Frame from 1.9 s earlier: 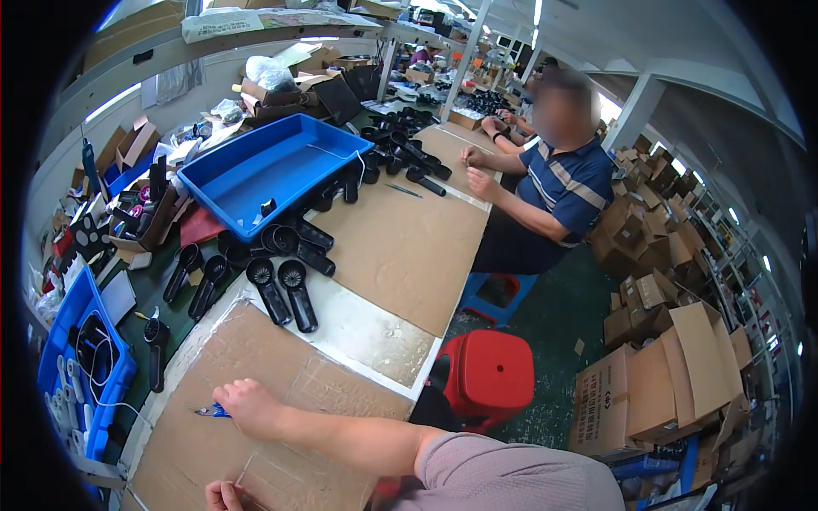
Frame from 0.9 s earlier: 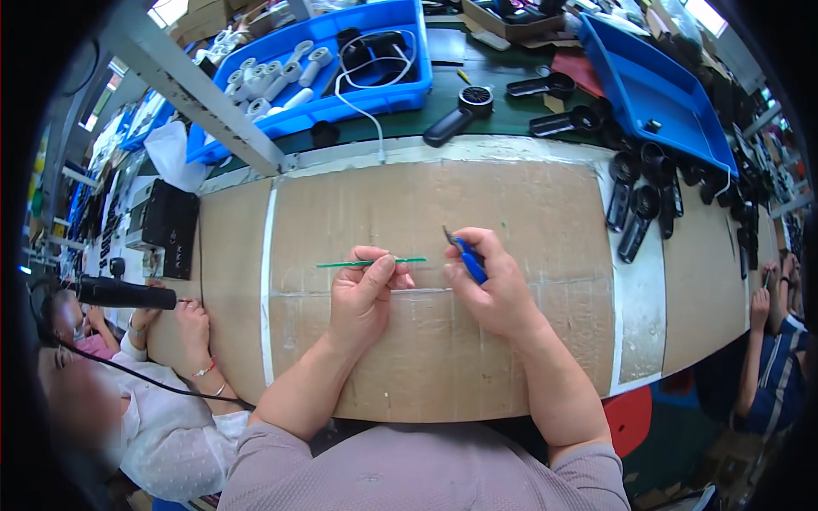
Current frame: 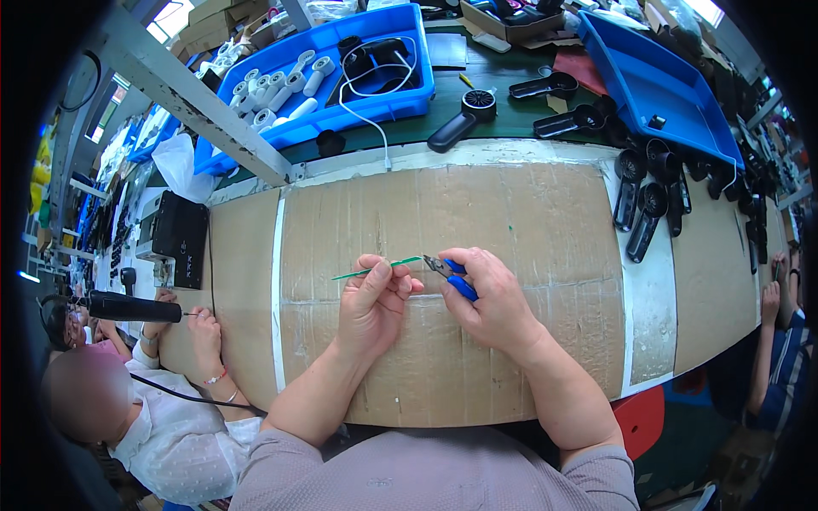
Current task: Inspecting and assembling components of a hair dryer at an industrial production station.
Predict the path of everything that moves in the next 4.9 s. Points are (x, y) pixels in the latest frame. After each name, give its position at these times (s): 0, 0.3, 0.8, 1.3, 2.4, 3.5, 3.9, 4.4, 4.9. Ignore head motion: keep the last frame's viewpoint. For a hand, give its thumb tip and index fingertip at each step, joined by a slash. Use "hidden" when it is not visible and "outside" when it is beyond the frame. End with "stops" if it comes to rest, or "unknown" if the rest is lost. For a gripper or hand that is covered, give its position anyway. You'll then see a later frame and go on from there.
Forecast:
blue-handled cutting pliers: (452, 275) (449, 274) (446, 275) (446, 275) (442, 272) (516, 216) stops
thin green stick: (377, 268) (377, 271) (377, 271) (377, 272) hidden hidden (474, 215) (482, 197) (456, 211)
right hand: (448, 289)/(444, 258) (446, 287)/(440, 260) (441, 288)/(440, 261) (445, 286)/(440, 262) (441, 282)/(444, 268) (441, 277)/(435, 266) (476, 209)/(471, 208) (503, 165)/(499, 167) (468, 176)/(467, 181)

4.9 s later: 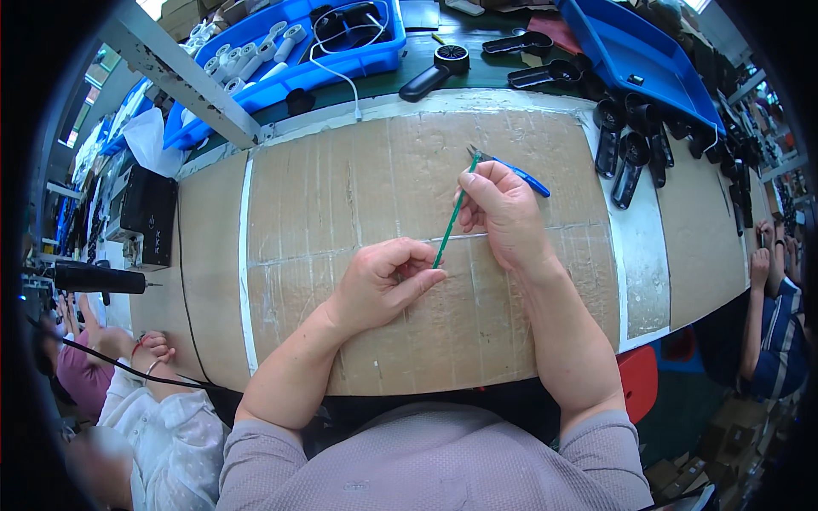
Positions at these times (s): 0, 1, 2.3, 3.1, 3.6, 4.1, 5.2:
blue-handled cutting pliers: (505, 166) (505, 166) (539, 203) (540, 200) stops
thin green stick: (456, 211) (414, 216) (348, 191) stops
left hand: (435, 277)/(437, 265) (404, 279)/(401, 285) (431, 229)/(408, 188) (503, 411)/(515, 341) (373, 370)/(338, 310) (385, 404)/(377, 362) (380, 389)/(374, 372)
right hand: (467, 176)/(467, 181) (448, 210)/(447, 210) (537, 206)/(543, 196) (537, 202)/(543, 194) (536, 199)/(544, 187) stops

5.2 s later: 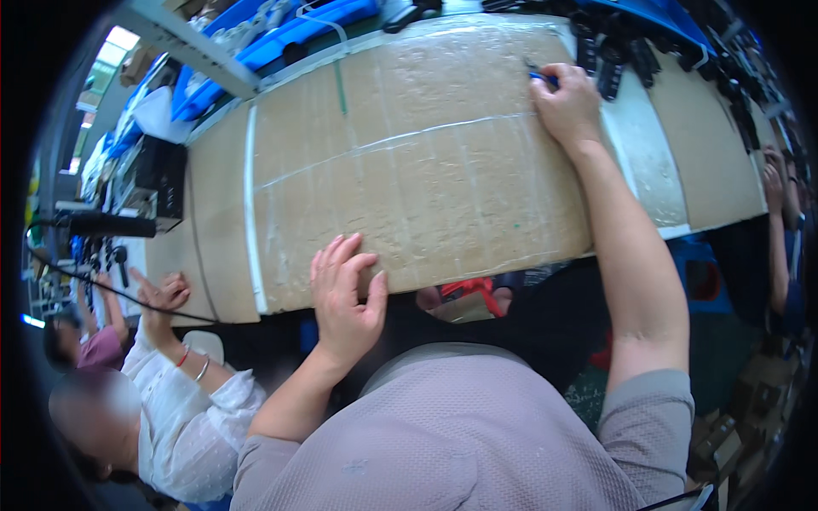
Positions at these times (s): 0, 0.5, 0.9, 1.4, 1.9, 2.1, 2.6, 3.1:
blue-handled cutting pliers: (542, 77) (536, 78) (536, 77) (536, 77) (536, 78) (538, 81) (533, 82) (509, 76)
left hand: (386, 282)/(378, 261) (495, 280)/(487, 206) (497, 292)/(515, 231) (492, 316)/(514, 278) (502, 301)/(503, 287) (509, 245)/(506, 232) (495, 194)/(494, 179) (492, 187)/(493, 177)
right hand: (540, 80)/(547, 74) (533, 80)/(541, 74) (533, 81)/(541, 76) (533, 81)/(541, 78) (534, 84)/(540, 79) (536, 86)/(543, 81) (532, 87)/(539, 82) (505, 83)/(508, 68)

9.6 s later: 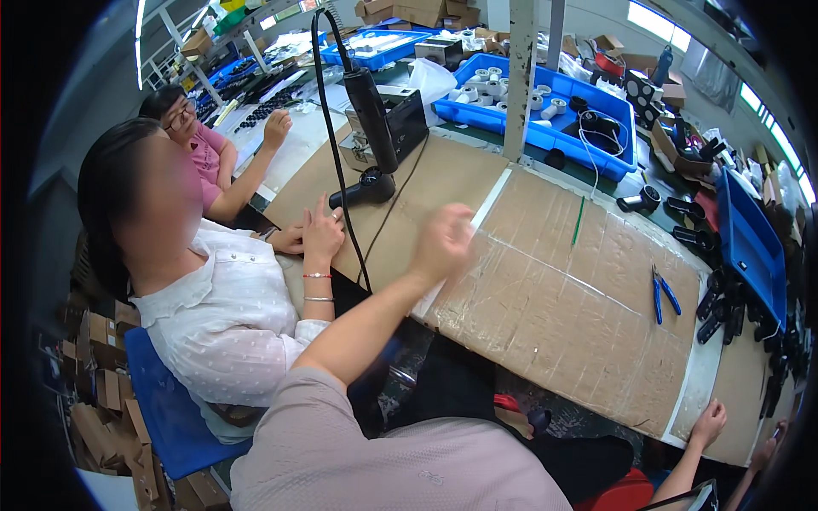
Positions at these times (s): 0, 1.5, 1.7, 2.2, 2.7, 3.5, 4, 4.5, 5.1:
black handheld dryer with round head: (366, 190) (517, 298) (569, 339) (578, 328) (577, 325) (564, 327) stops
left hand: (463, 231)/(465, 214) (497, 312)/(503, 284) (539, 345)/(554, 317) (529, 338)/(535, 314) (527, 335)/(534, 303) (528, 342)/(530, 302) (528, 343)/(536, 303) (527, 348)/(533, 315) (528, 346)/(532, 300)
right hand: (716, 402)/(718, 406) (658, 368)/(666, 352) (599, 335)/(596, 314) (602, 345)/(600, 315) (597, 350)/(602, 316) (610, 322)/(578, 321) (587, 352)/(592, 319) (561, 362)/(603, 316) (558, 355)/(603, 317)

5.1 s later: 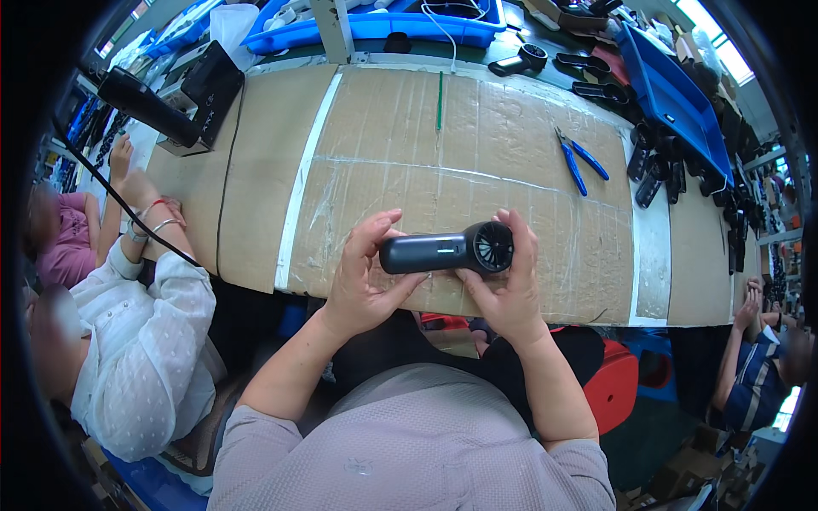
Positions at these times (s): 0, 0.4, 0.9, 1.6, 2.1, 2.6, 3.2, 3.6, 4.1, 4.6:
black handheld dryer with round head: (449, 250) (435, 232) (433, 215) (439, 225) (433, 235) (432, 229) (439, 235) (439, 240) (435, 235) (445, 233)
left hand: (420, 275)/(395, 221) (415, 271)/(405, 230) (438, 288)/(421, 238) (414, 255)/(392, 182) (410, 249)/(383, 178) (412, 244)/(391, 186) (425, 255)/(396, 192) (424, 261)/(393, 195) (410, 252)/(385, 193) (415, 271)/(395, 192)
right hand: (465, 271)/(505, 210) (486, 223)/(499, 189) (447, 257)/(454, 209) (482, 251)/(467, 209) (458, 272)/(459, 227) (457, 261)/(463, 229) (473, 245)/(475, 215) (477, 245)/(477, 215) (474, 250)/(474, 219) (491, 237)/(484, 214)

